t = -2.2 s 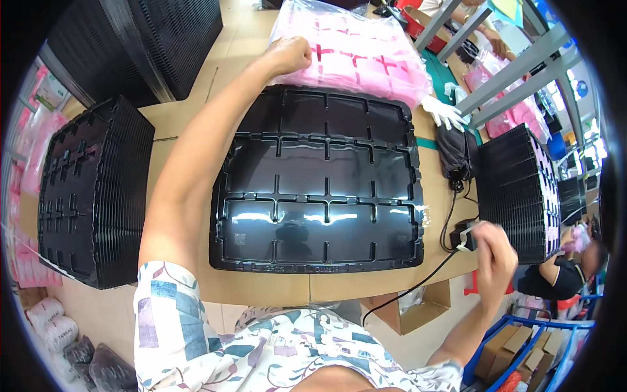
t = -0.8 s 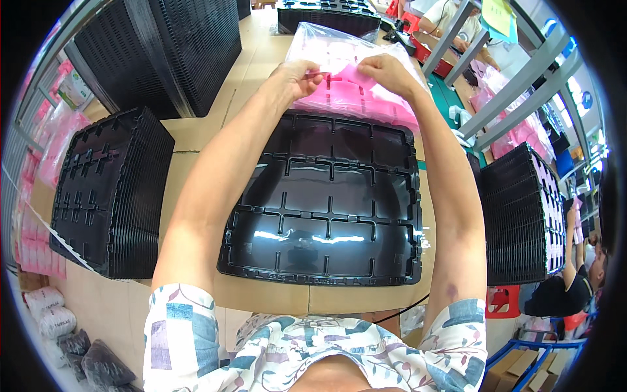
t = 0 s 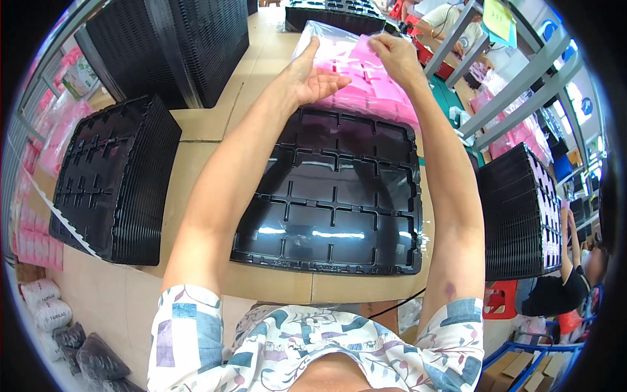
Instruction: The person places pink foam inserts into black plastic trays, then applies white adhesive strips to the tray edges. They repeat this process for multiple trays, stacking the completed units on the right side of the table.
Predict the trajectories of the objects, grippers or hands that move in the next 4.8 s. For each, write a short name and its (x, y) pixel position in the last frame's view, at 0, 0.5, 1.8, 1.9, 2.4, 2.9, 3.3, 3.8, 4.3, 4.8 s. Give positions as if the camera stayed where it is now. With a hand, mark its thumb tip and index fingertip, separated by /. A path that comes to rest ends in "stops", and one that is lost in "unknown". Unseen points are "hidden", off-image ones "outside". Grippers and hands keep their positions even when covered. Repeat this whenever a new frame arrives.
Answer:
pink foam insert sheet: (353, 64) (360, 75) (334, 189) (334, 190) (334, 190) (332, 194) stops
left hand: (322, 41)/(341, 71) (294, 70)/(296, 74) (249, 219)/(242, 199) (248, 219)/(245, 200) (249, 219)/(250, 216) (244, 220)/(245, 212) (243, 217)/(244, 211) (247, 219)/(248, 214) (247, 227)/(245, 216) (289, 275)/(278, 231)
right hand: (371, 42)/(370, 42) (347, 95)/(347, 90) (408, 236)/(415, 244) (407, 237)/(414, 246) (407, 235)/(417, 243) (405, 236)/(415, 243) (405, 238)/(414, 245) (410, 237)/(421, 245) (409, 237)/(420, 240) (410, 250)/(413, 236)

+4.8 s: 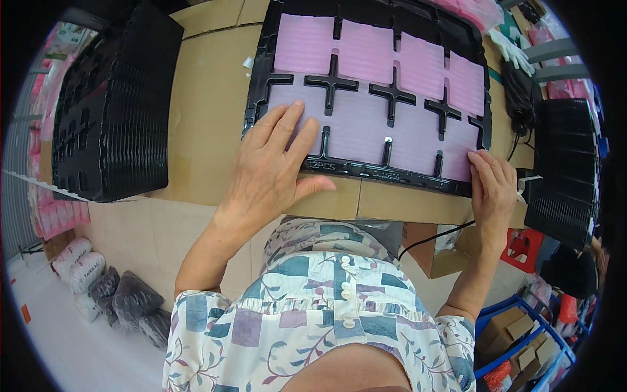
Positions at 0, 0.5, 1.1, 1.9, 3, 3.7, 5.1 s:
pink foam insert sheet: (390, 86) (393, 83) (392, 80) (383, 77) (386, 72) (389, 71) (394, 66)
left hand: (331, 182)/(318, 123) (342, 188)/(360, 124) (355, 83)/(361, 62) (415, 88)/(418, 53) (320, 39)/(302, 4) (322, 29)/outside (287, 110)/(258, 63)
right hand: (473, 169)/(479, 153) (442, 202)/(465, 157) (425, 111)/(428, 74) (421, 10)/(421, 12) (440, 52)/(457, 39) (459, 51)/(456, 35) (476, 159)/(485, 151)

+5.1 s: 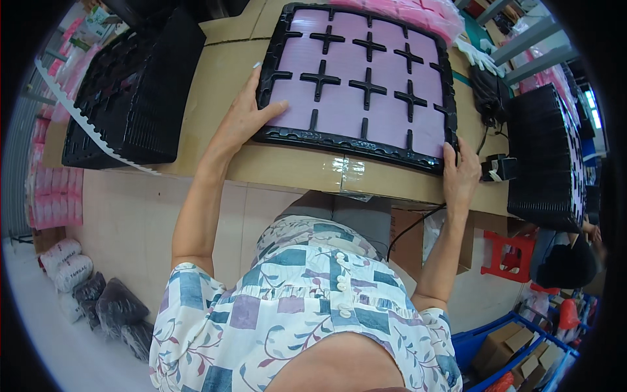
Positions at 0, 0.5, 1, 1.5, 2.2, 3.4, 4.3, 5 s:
pink foam insert sheet: (368, 67) (400, 51) (572, 145) (582, 167) (581, 157) (581, 157) hidden hidden
black plastic tray: (368, 70) (396, 54) (570, 146) (580, 168) (579, 158) (579, 158) hidden hidden
long white strip of adhesive tabs: (83, 124) (83, 124) (83, 124) (83, 124) (83, 124) (223, 91) (210, 111) (211, 104)
small white adhesive tab: hidden hidden hidden hidden hidden (273, 157) (285, 166) (296, 111)
left hand: (285, 103)/(264, 67) (276, 105)/(260, 44) (546, 142)/(530, 87) (522, 136)/(511, 108) (172, 140)/(162, 121) (281, 170)/(271, 125) (282, 148)/(282, 152) (277, 149)/(276, 137)
right hand: (449, 145)/(457, 139) (473, 162)/(490, 151) (578, 235)/(579, 231) (538, 163)/(559, 155) (570, 185)/(573, 179) (277, 153)/(269, 147) (293, 163)/(296, 156) (298, 103)/(303, 102)

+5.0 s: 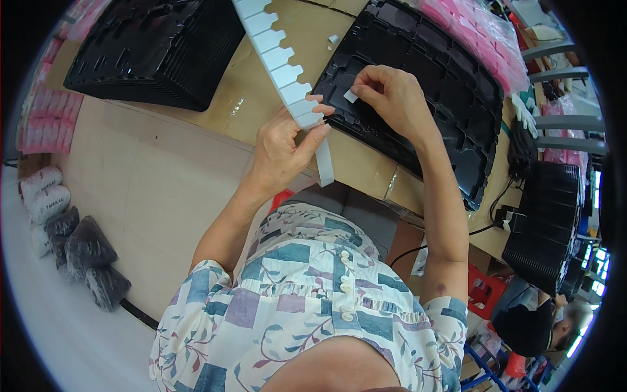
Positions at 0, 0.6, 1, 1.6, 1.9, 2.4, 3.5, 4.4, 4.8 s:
long white strip of adhesive tabs: (274, 57) (273, 57) (270, 53) (233, 61) (267, 55) (312, 55) (280, 31) outside outside
small white adhesive tab: (351, 96) (352, 96) (350, 98) (402, 92) hidden hidden hidden hidden hidden
small white adhesive tab: (313, 122) (315, 124) (319, 125) (297, 118) (318, 120) (331, 120) (351, 123) (388, 16) (389, 15)
left hand: (325, 130)/(327, 116) (325, 131)/(330, 115) (325, 134)/(332, 117) (316, 124)/(324, 117) (328, 126)/(325, 96) (341, 132)/(327, 87) (337, 94)/(340, 96) (354, 108)/(353, 104) (356, 108)/(354, 103)
right hand: (357, 89)/(361, 89) (361, 90)/(366, 91) (354, 96)/(363, 93) (408, 85)/(406, 90) (358, 117)/(357, 111) (345, 116)/(344, 119) (360, 127)/(361, 120) (391, 11)/(397, 13) (395, 11)/(398, 12)

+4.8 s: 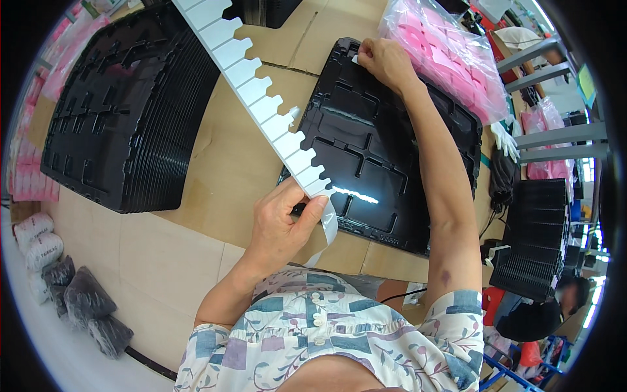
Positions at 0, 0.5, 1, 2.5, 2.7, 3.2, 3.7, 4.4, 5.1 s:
long white strip of adhesive tabs: (249, 88) (255, 85) (254, 86) (252, 115) (239, 158) (232, 157) (236, 162) (222, 171) (284, 129)
small white adhesive tab: (356, 60) (374, 81) (400, 116) hidden hidden hidden hidden hidden hidden
small white adhesive tab: (324, 194) (325, 193) (316, 184) (469, 136) (466, 128) (461, 126) (459, 124) (499, 123) hidden
left hand: (323, 200)/(321, 191) (324, 197)/(323, 189) (311, 185)/(321, 177) (351, 225)/(346, 223) (354, 228)/(345, 227) (354, 228)/(345, 227) (353, 227)/(345, 225) (346, 216)/(341, 215) (359, 213)/(363, 209)
right hand: (362, 55)/(366, 54) (354, 60)/(358, 54) (398, 109)/(396, 113) (476, 134)/(477, 136) (472, 124)/(476, 127) (466, 123)/(469, 123) (461, 122)/(466, 120) (505, 122)/(499, 121) (371, 220)/(373, 217)

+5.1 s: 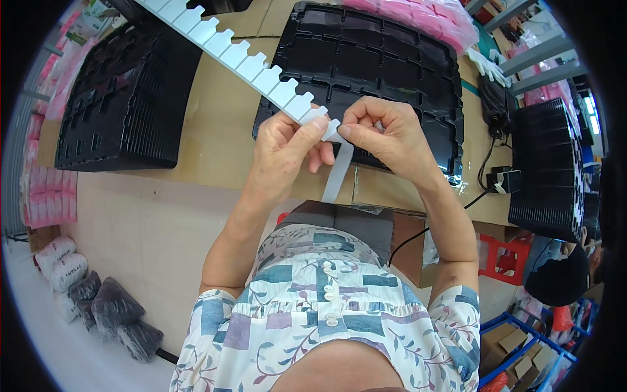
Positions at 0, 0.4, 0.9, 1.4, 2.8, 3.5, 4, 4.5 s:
long white strip of adhesive tabs: (240, 61) (258, 64) (258, 67) (244, 102) (135, 160) (171, 107) stops
small white adhesive tab: (332, 130) (337, 141) (442, 143) (436, 152) (437, 150) (435, 152) (436, 152) (454, 154)
left hand: (325, 120)/(330, 119) (328, 123)/(334, 133) (337, 165)/(341, 166) (337, 178)/(339, 180) (178, 183)/(177, 174) (375, 145)/(390, 131) (368, 140)/(377, 127) (369, 139)/(378, 125)
right hand: (342, 130)/(347, 131) (343, 136)/(350, 135) (450, 139)/(449, 140) (438, 147)/(443, 143) (472, 190)/(471, 187) (439, 153)/(441, 149) (440, 147)/(444, 144) (461, 158)/(465, 158)

